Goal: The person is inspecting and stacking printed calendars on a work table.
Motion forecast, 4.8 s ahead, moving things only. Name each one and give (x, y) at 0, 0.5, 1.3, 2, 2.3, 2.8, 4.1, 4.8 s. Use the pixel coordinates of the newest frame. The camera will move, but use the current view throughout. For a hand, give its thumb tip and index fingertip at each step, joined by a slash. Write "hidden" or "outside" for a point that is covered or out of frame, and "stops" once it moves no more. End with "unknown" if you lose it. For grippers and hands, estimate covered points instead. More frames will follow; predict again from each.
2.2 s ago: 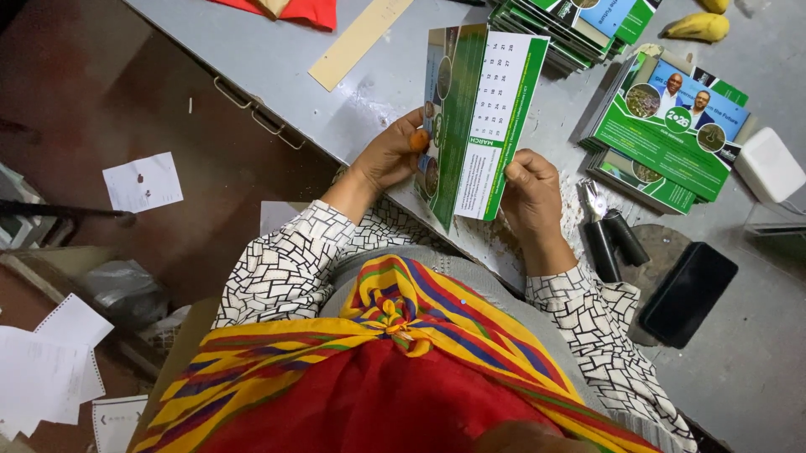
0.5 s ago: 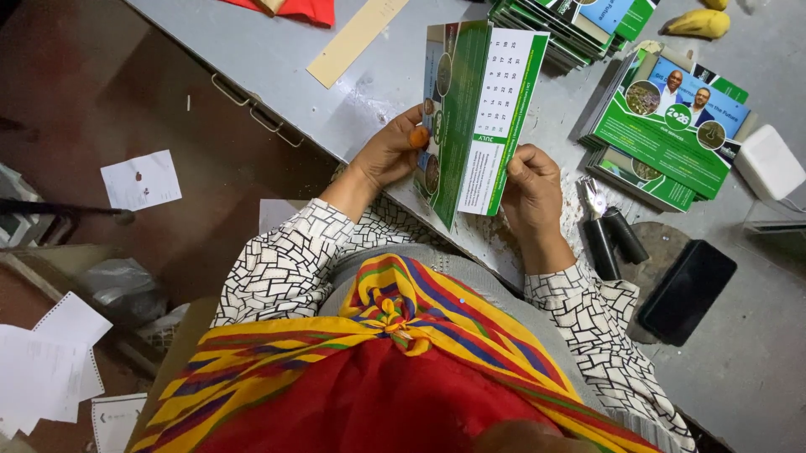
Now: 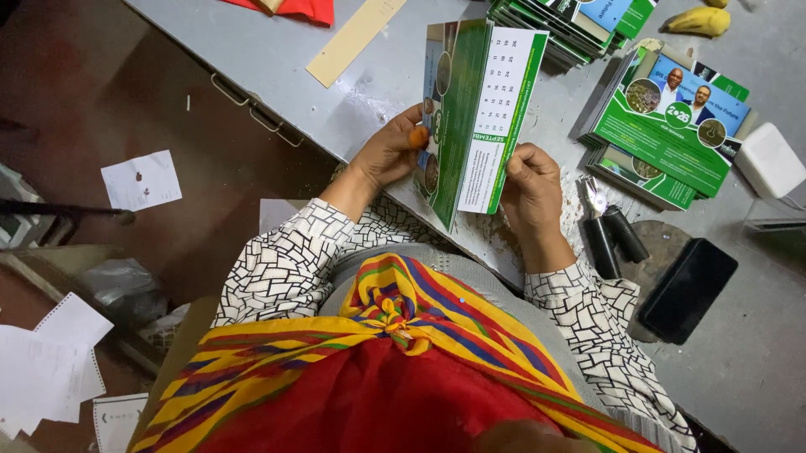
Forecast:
green printed calendar: (481, 118) (481, 118) (479, 118) (481, 114) (510, 130) (507, 142) (713, 139) (693, 126)
left hand: (430, 126)/(438, 108) (430, 126)/(437, 108) (431, 125)/(437, 108) (442, 123)/(442, 104) (460, 128)/(445, 139) (466, 153)/(460, 135) (618, 126)/(649, 104) (613, 117)/(651, 96)
right hand: (511, 158)/(507, 170) (512, 157)/(508, 168) (515, 156)/(510, 168) (523, 156)/(521, 135) (517, 148)/(540, 130) (503, 169)/(522, 149) (732, 185)/(749, 176) (713, 173)/(724, 164)

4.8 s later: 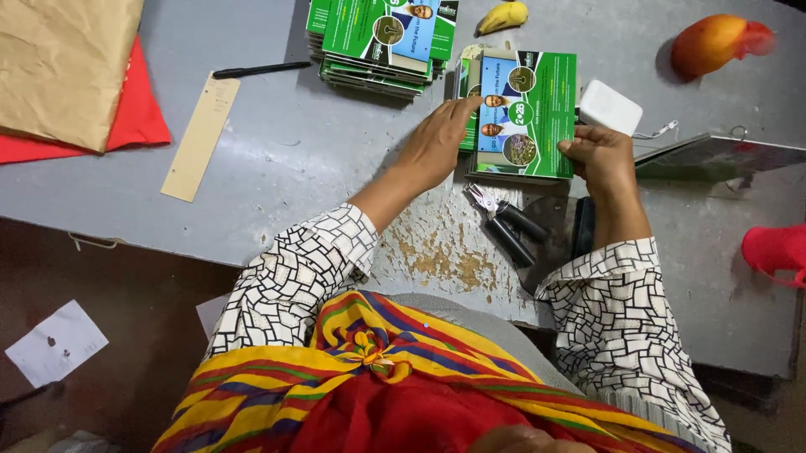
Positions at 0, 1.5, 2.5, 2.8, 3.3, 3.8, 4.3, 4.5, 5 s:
green printed calendar: (526, 113) (516, 119) (494, 136) stops
green printed calendar: (382, 25) (382, 25) outside outside (370, 49) (328, 209) (339, 206) (330, 197) (363, 156)
left hand: (457, 132)/(478, 105) (475, 99)/(486, 106) (325, 22)/outside (325, 9)/(324, 2) (274, 92)/(302, 62) (273, 242)/(250, 225) (288, 230)/(275, 228) (292, 220)/(274, 206) (215, 224)/(146, 209)
right hand: (563, 142)/(569, 130) (566, 151)/(578, 143) (438, 29)/(425, 22) (423, 54)/(423, 25) (436, 90)/(463, 6) (369, 206)/(373, 183) (364, 208)/(370, 197) (355, 211)/(361, 193) (392, 200)/(426, 197)

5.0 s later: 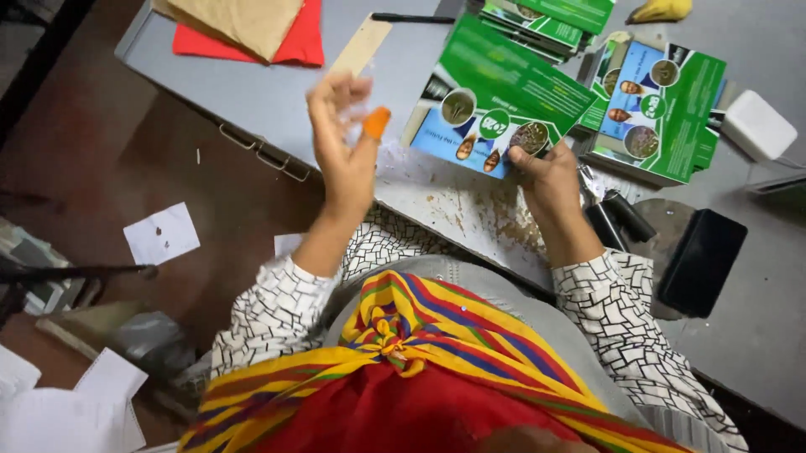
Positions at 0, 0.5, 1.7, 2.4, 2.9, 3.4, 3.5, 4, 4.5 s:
green printed calendar: (500, 103) (468, 111) (465, 133) (464, 137) (440, 119) (449, 130) stops
left hand: (385, 111)/(348, 77) (443, 161)/(441, 143) (431, 158)/(428, 135) (413, 157)/(424, 139) (413, 142)/(410, 121) (416, 149)/(417, 136) (414, 151)/(416, 138) (420, 148)/(428, 136) (421, 151)/(426, 138)
right hand: (515, 150)/(550, 155) (474, 166)/(486, 150) (506, 167)/(508, 163) (491, 160)/(491, 151) (495, 158)/(492, 146) (490, 164)/(485, 159) (491, 165)/(486, 162) (488, 172)/(483, 170) (488, 172)/(485, 171)

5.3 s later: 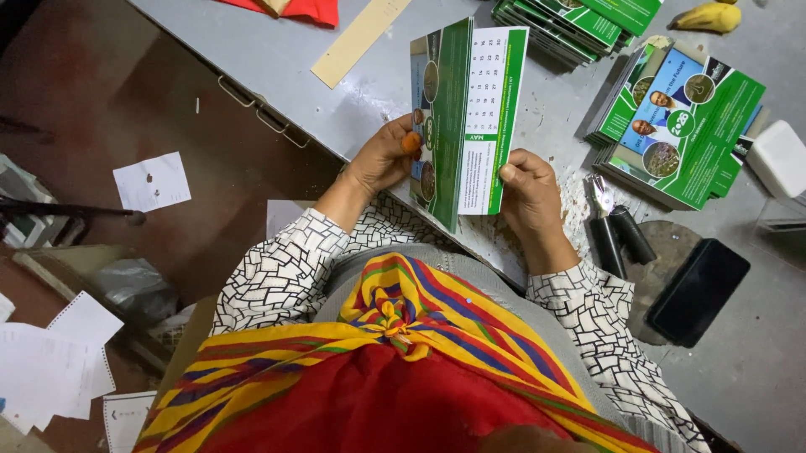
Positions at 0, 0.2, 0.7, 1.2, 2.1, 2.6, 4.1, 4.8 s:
green printed calendar: (466, 121) (466, 120) (465, 121) (465, 121) (465, 121) (463, 121) (487, 135) (570, 181)
left hand: (429, 137)/(439, 123) (430, 135)/(439, 122) (431, 134)/(438, 122) (429, 135)/(436, 123) (430, 135)/(438, 122) (427, 136)/(429, 123) (453, 149)/(462, 132) (546, 171)/(553, 146)
right hand: (501, 167)/(497, 168) (501, 167)/(499, 170) (501, 167)/(501, 171) (503, 166)/(500, 172) (506, 163)/(502, 170) (503, 164)/(502, 172) (497, 161)/(513, 144) (632, 216)/(655, 194)

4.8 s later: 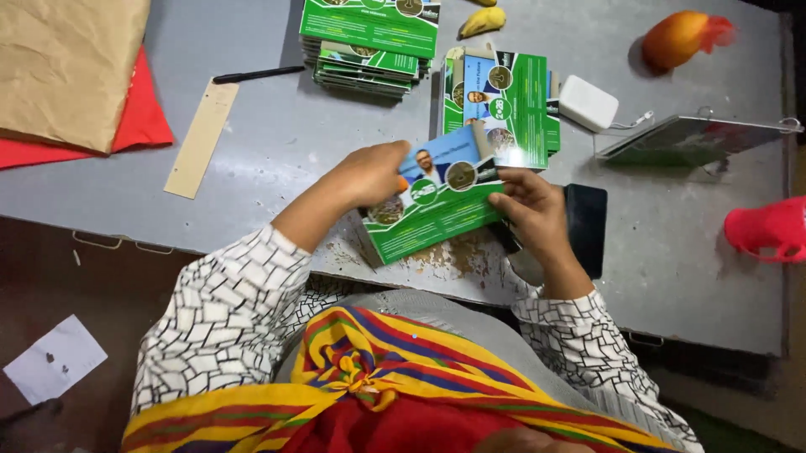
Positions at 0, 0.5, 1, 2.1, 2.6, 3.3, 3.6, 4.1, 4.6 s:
green printed calendar: (431, 193) (527, 101) (511, 94) (504, 97) (501, 97) stops
green printed calendar: (370, 19) (370, 19) (370, 19) (370, 19) (370, 19) (370, 19) (370, 19) outside outside
left hand: (406, 194)/(404, 170) (412, 102)/(423, 74) (425, 124)/(427, 76) (430, 124)/(433, 75) (430, 122)/(431, 74) (345, 54)/(358, 36) (341, 56)/(349, 43) (323, 59)/(346, 47) (326, 56)/(347, 40)
right hand: (491, 199)/(498, 174) (575, 125)/(587, 113) (559, 114)/(569, 105) (558, 115)/(560, 106) (554, 120)/(556, 108) (494, 59)/(491, 37) (440, 8)/(447, 3) (427, 6)/outside (421, 13)/outside

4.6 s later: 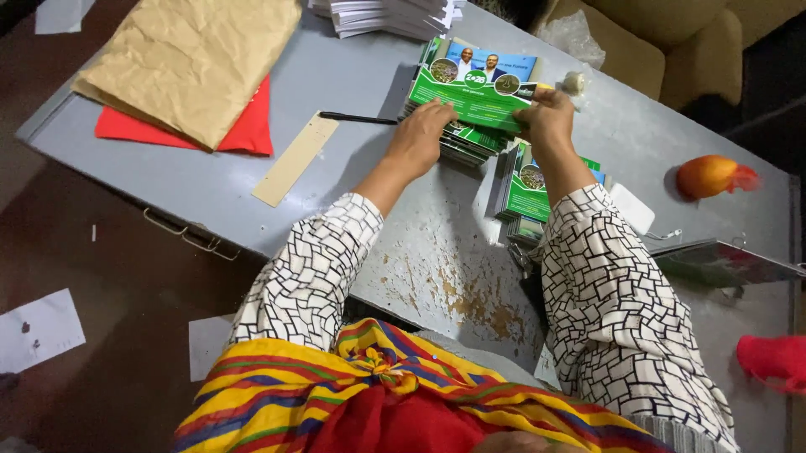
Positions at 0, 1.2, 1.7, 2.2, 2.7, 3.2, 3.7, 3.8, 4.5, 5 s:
green printed calendar: (474, 84) (443, 238) (426, 228) (421, 228) (420, 232) (420, 237) stops
left hand: (434, 126)/(455, 119) (390, 254)/(395, 243) (391, 254)/(383, 234) (389, 242)/(381, 226) (386, 242)/(387, 227) (388, 244)/(391, 230) (389, 249)/(397, 236) stops
right hand: (515, 112)/(535, 94) (443, 252)/(453, 240) (446, 257)/(443, 256) (448, 258)/(445, 251) (452, 254)/(442, 246) (449, 261)/(439, 256) (450, 263)/(444, 262) (452, 262)/(444, 262) (452, 262)/(445, 265) (453, 260)/(450, 268)

